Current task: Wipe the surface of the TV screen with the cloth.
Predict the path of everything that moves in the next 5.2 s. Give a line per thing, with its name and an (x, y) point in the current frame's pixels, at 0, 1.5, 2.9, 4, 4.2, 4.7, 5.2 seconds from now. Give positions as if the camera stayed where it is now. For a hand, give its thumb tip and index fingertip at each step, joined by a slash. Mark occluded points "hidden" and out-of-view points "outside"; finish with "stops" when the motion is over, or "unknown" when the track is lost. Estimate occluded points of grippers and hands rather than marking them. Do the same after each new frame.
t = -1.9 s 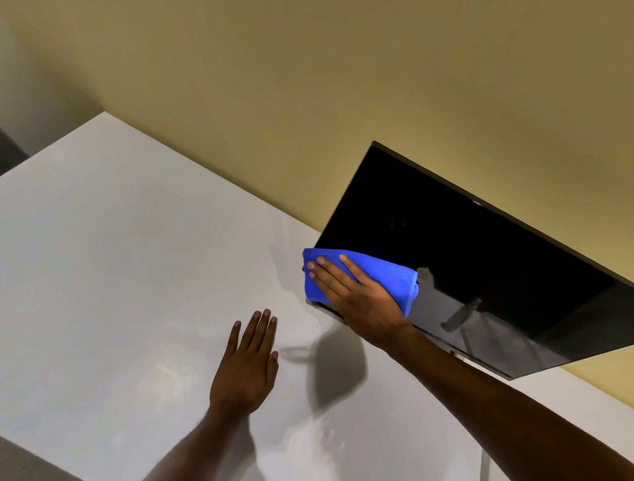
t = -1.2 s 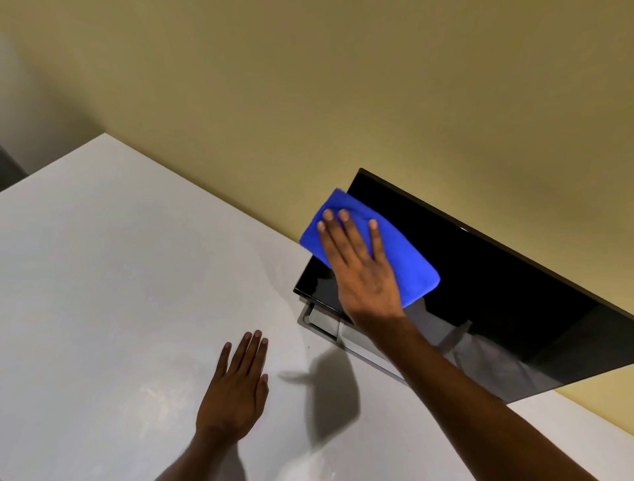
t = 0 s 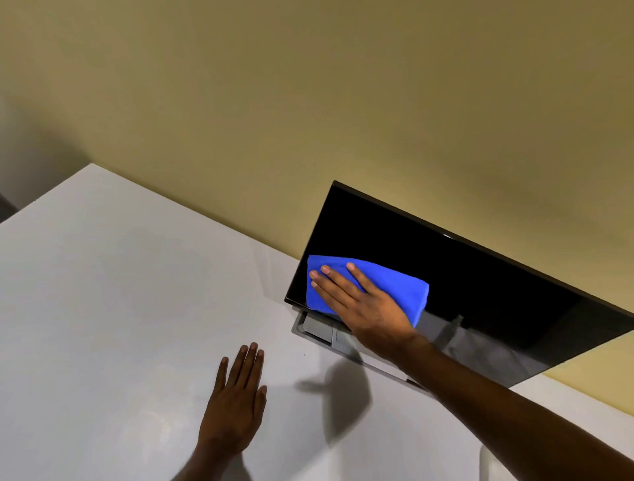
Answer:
blue microfiber cloth: (368, 289) (498, 273) (510, 288) (385, 254) (359, 275) (445, 275) (522, 331)
left hand: (259, 388)/(257, 353) (349, 225)/(353, 179) (335, 206)/(354, 172) (330, 205)/(357, 175) (326, 206)/(355, 177) (328, 205)/(358, 176) (333, 205)/(355, 179)
right hand: (351, 301)/(318, 277) (490, 279)/(476, 228) (480, 294)/(518, 249) (367, 260)/(340, 225) (331, 272)/(318, 240) (437, 288)/(418, 242) (473, 315)/(554, 309)

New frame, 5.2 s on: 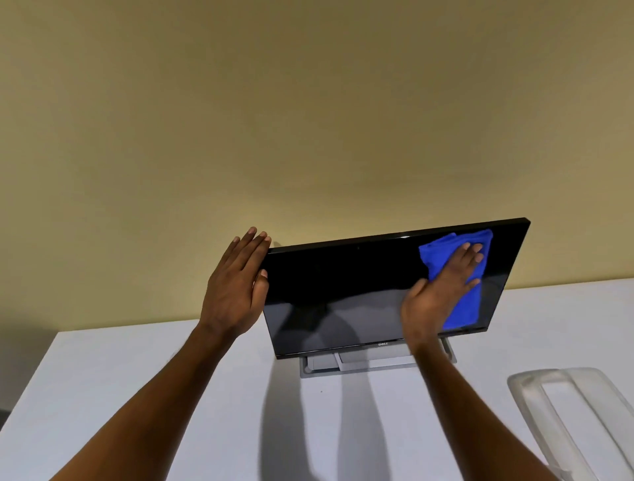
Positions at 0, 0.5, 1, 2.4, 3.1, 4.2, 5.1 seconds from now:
blue microfiber cloth: (457, 278) (372, 271) (506, 254) (416, 302) (370, 320) (452, 324) (421, 390)
left hand: (257, 269)/(265, 238) (258, 269)/(265, 242) (269, 259)/(270, 237) (291, 264)/(294, 237) (291, 265)/(295, 238) (291, 268)/(294, 240) (306, 253)/(300, 233)
right hand: (419, 284)/(467, 248) (368, 282)/(343, 245) (497, 264)/(517, 220) (378, 304)/(426, 282) (386, 331)/(352, 329) (422, 322)/(462, 314) (435, 352)/(420, 352)

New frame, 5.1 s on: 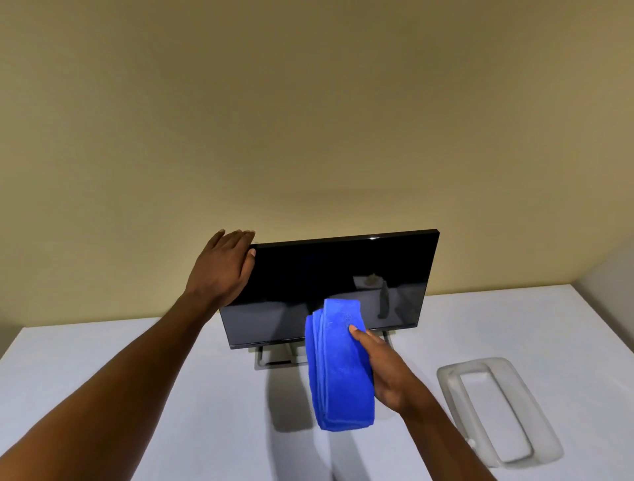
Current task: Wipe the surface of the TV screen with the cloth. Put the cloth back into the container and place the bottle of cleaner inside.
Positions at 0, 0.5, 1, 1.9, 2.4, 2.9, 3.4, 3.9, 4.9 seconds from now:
blue microfiber cloth: (340, 365) (402, 353) (516, 392) (492, 387) (482, 409) (481, 415) (481, 409) (489, 414) (489, 414)
small clear spray bottle: (472, 444) (472, 444) (472, 444) (472, 444) (472, 444) (472, 444) (472, 444) (472, 444) (518, 413)
left hand: (250, 250)/(249, 234) (313, 261)/(311, 235) (366, 307)/(364, 280) (406, 414)/(400, 396) (404, 450)/(398, 418) (411, 479)/(401, 435) (409, 475)/(400, 433) (412, 472)/(402, 430) (415, 473)/(403, 431)
right hand: (351, 333)/(343, 334) (404, 334)/(396, 331) (510, 383)/(507, 364) (501, 432)/(496, 401) (487, 433)/(492, 427) (492, 406)/(479, 379) (492, 422)/(493, 411) (492, 444)/(482, 421) (515, 420)/(521, 407)

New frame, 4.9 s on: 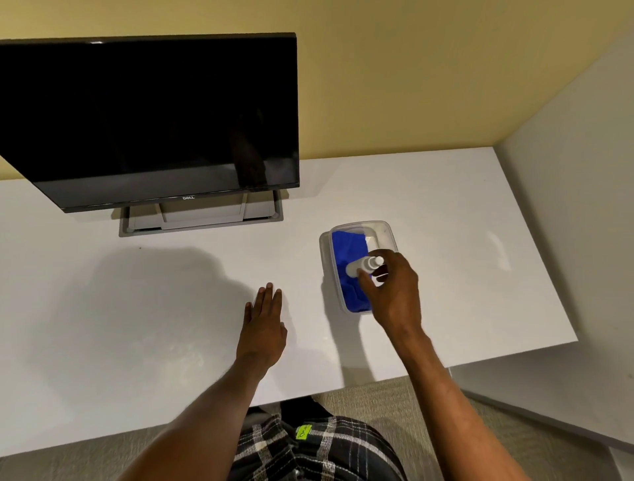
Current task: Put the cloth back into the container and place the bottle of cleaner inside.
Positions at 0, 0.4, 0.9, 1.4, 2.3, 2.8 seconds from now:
small clear spray bottle: (365, 266) (398, 279) (395, 291) (396, 293) stops
right hand: (361, 272)/(368, 260) (393, 284)/(401, 274) (392, 296)/(398, 286) (366, 265)/(365, 249) (341, 273)/(343, 251) (352, 283)/(353, 284)

